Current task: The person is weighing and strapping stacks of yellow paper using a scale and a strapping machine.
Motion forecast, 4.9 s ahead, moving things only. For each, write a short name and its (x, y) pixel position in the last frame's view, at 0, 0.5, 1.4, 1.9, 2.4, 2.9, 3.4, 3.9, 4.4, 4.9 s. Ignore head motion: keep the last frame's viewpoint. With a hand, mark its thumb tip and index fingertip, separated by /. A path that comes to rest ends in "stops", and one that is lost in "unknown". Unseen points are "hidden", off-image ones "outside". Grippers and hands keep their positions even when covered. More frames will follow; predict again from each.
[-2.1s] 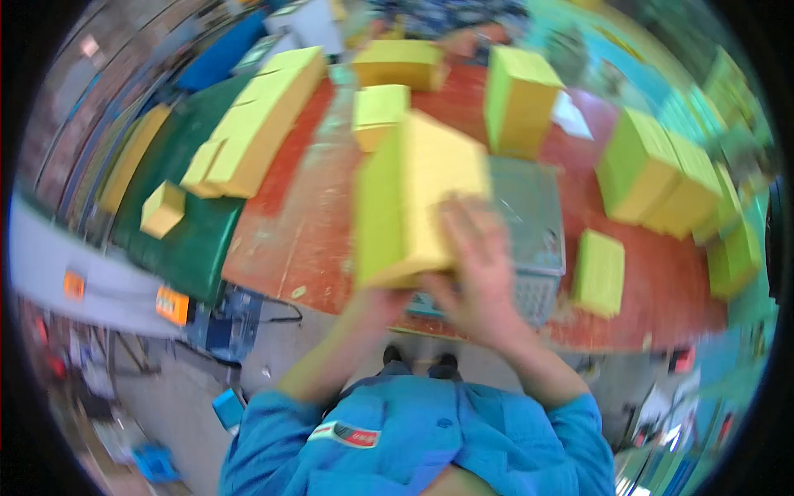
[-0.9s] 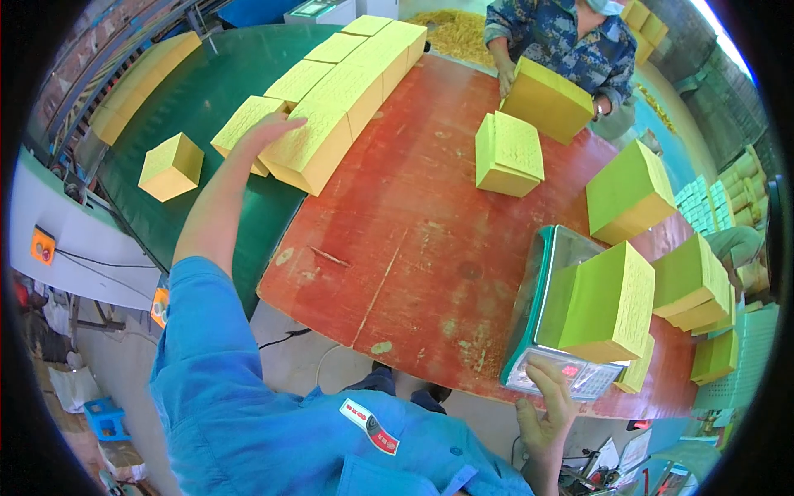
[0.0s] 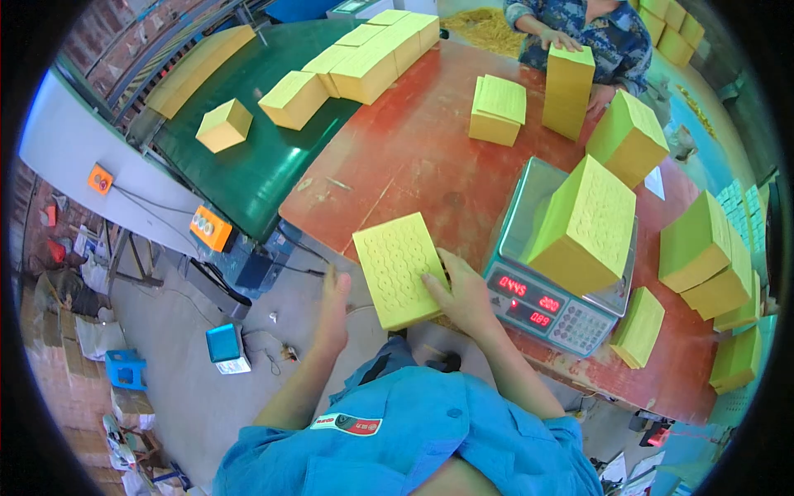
yellow paper stack: (581, 226) (581, 226) (581, 226) (581, 226) (572, 248) stops
yellow paper stack: (399, 270) (393, 295) (632, 194) (640, 206) (630, 185) (632, 195) stops
left hand: (369, 277)/(371, 257) (368, 306)/(369, 284) (634, 136)/(607, 136) (631, 152)/(596, 157) (563, 149)/(588, 165) (387, 225)/(373, 200) (369, 250)/(361, 226) (400, 234)/(398, 219) (628, 356)/(632, 349) (625, 345)/(627, 340)
right hand: (428, 278)/(438, 250) (429, 307)/(441, 279) (650, 206)/(629, 208) (645, 215)/(625, 217) (633, 189)/(607, 183) (620, 350)/(610, 339) (596, 364)/(592, 360) (596, 362)/(593, 357) (599, 362)/(594, 357) (599, 409)/(593, 404)

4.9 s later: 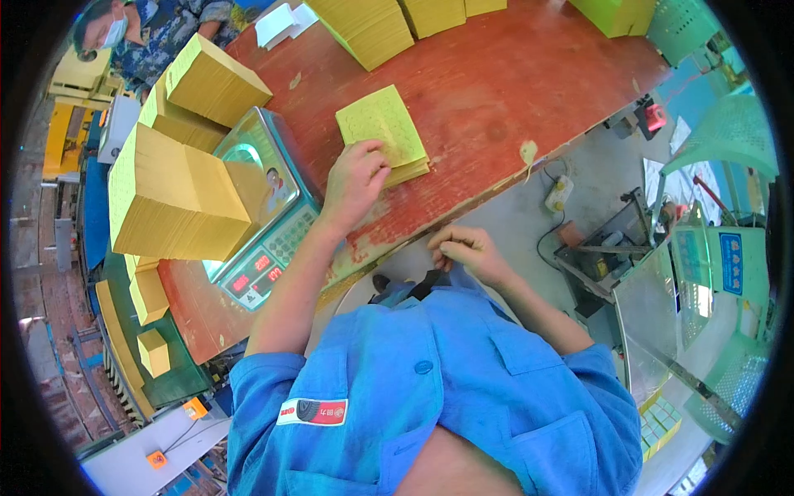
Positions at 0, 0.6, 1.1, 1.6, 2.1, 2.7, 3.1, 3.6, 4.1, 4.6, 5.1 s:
thin bunch of yellow sheets: (378, 126) (377, 184) (380, 175) (410, 171) (449, 136) (91, 170) (123, 170) (131, 169) (130, 177) hidden hidden
small pile of yellow sheets: (387, 143) (387, 143) (387, 143) (387, 143) (371, 154) (239, 252) stops
left hand: (385, 173)/(381, 167) (390, 232)/(389, 229) (396, 227)/(392, 214) (375, 219)/(349, 197) (341, 142)/(314, 118) (79, 200)/(89, 215) (111, 189)/(114, 206) (118, 190)/(122, 206) (114, 194)/(125, 214) (99, 250)/(114, 238) (66, 284)/(85, 262)
right hand: (443, 247)/(432, 250) (430, 198)/(426, 195) (423, 181)/(422, 184) (456, 176)/(452, 174) (494, 161)/(485, 157) (122, 136)/(127, 128) (133, 153)/(135, 135) (146, 146)/(145, 131) (151, 146)/(149, 135) (214, 113)/(209, 110) (195, 155)/(201, 158)

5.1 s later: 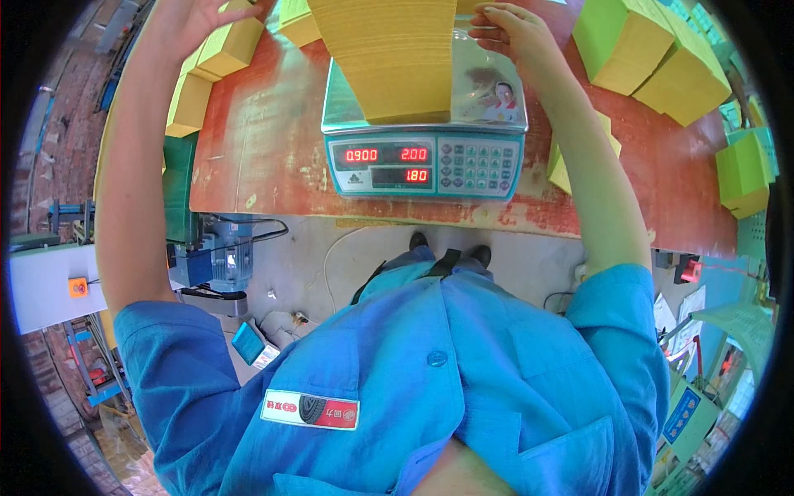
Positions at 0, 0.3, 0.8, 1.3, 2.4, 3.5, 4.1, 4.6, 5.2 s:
yellow paper stack: (403, 87) (434, 84) (410, 99) (530, 130) (728, 204) (733, 198) stops
yellow paper stack: (385, 27) (428, 28) (359, 26) (454, 35) (748, 174) (756, 185) stops
yellow paper stack: (230, 46) (230, 46) (230, 46) (230, 46) (230, 46) (230, 46) (258, 36) (250, 168) (262, 204)
left hand: outside outside outside/(359, 5) (445, 48)/(434, 18) (762, 171)/(742, 169) (242, 60)/(233, 57) (299, 17)/(290, 6) (310, 178)/(292, 128) (254, 230)/(276, 209)
right hand: (489, 9)/(477, 15) outside/(462, 3) (452, 164)/(446, 163) (596, 184)/(577, 168) (709, 250)/(713, 245) (327, 203)/(323, 193) (336, 192)/(331, 185) (339, 236)/(339, 237) (320, 245)/(318, 218)

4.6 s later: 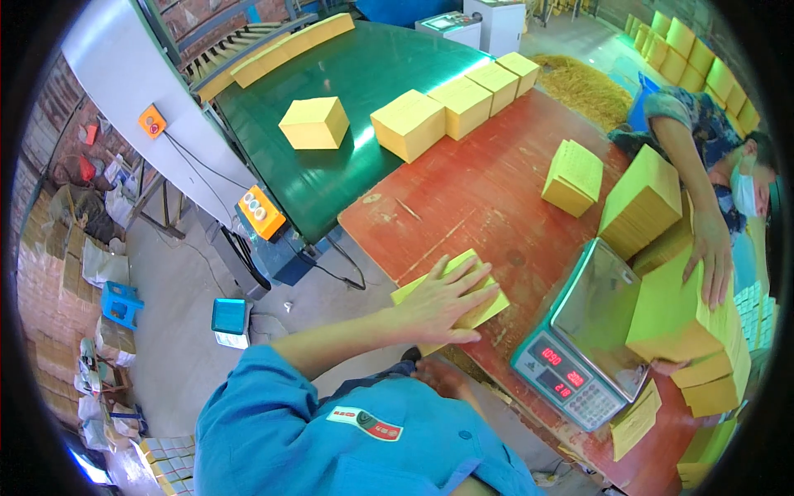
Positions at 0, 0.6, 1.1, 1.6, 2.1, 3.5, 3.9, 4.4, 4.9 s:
yellow paper stack: (450, 301) (443, 345) (555, 338) (637, 309) stops
yellow paper stack: (573, 177) (573, 177) (573, 177) (573, 177) (573, 177) (407, 323) (443, 284) (476, 303) (497, 274)
left hand: (477, 337)/(495, 282) (395, 345)/(415, 328) (490, 325)/(535, 330) (603, 292)/(624, 306) (600, 227)/(593, 224) (428, 325)/(435, 294) (442, 281)/(447, 251) (452, 278)/(463, 265) (447, 282)/(465, 243)
right hand: (426, 365)/(420, 361) (458, 408)/(463, 377) (519, 400)/(565, 368) (625, 356)/(663, 321) (625, 358)/(652, 324) (454, 362)/(439, 344) (466, 312)/(485, 319) (485, 307)/(506, 306) (477, 312)/(524, 286)

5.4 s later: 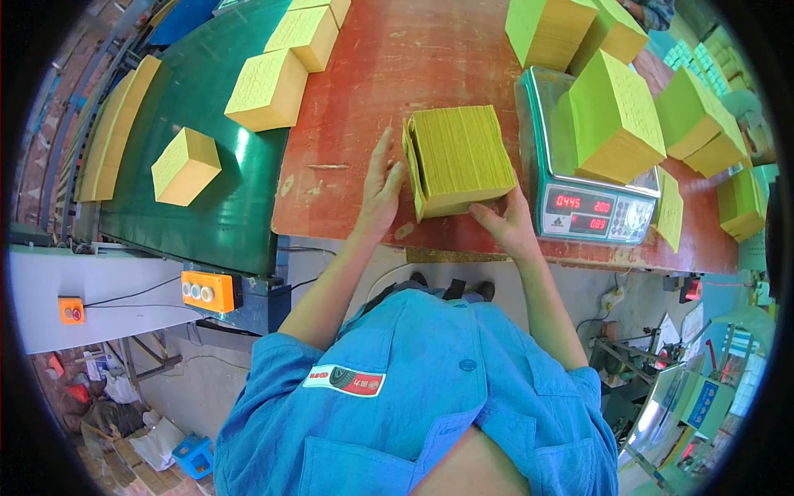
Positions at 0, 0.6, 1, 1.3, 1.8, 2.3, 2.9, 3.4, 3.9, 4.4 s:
yellow paper stack: (459, 161) (462, 160) (462, 160) (461, 160) (463, 159) (456, 164) (458, 160) (477, 164) (532, 124) (642, 67)
left hand: (400, 166)/(390, 134) (408, 150)/(404, 113) (413, 148)/(412, 130) (405, 149)/(404, 137) (413, 138)/(410, 115) (402, 144)/(423, 132) (404, 154)/(418, 137) (429, 122)/(440, 130) (465, 95)/(488, 104) (652, 38)/(622, 44)
right hand: (473, 208)/(492, 156) (475, 205)/(492, 157) (476, 204)/(494, 158) (476, 205)/(494, 159) (476, 205)/(493, 157) (471, 214)/(477, 166) (458, 214)/(469, 170) (528, 186)/(488, 162) (606, 143)/(550, 126) (663, 71)/(646, 69)

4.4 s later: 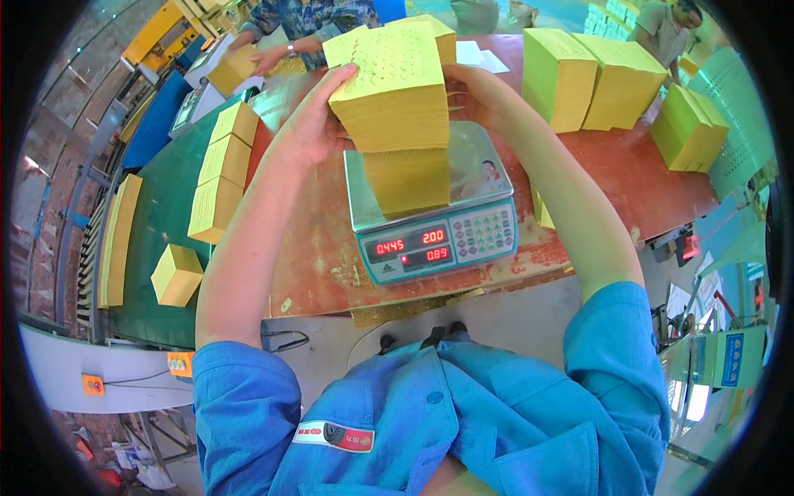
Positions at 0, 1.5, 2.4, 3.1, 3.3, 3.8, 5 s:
small pile of yellow sheets: (542, 208) (542, 208) (556, 190) (547, 188) (553, 192) (579, 251) (578, 211)
yellow paper stack: (391, 89) (392, 108) stops
left hand: (352, 66)/(369, 82) (415, 236)/(428, 217) (560, 217)/(541, 181) (546, 228)/(559, 196) (549, 235)/(564, 205) (580, 249)/(560, 203) (555, 227)/(548, 206)
right hand: (438, 66)/(427, 77) (576, 160)/(585, 146) (575, 178)/(571, 161) (571, 195)/(567, 184) (580, 206)/(577, 199) (595, 266)/(587, 253) (586, 233)/(588, 209)

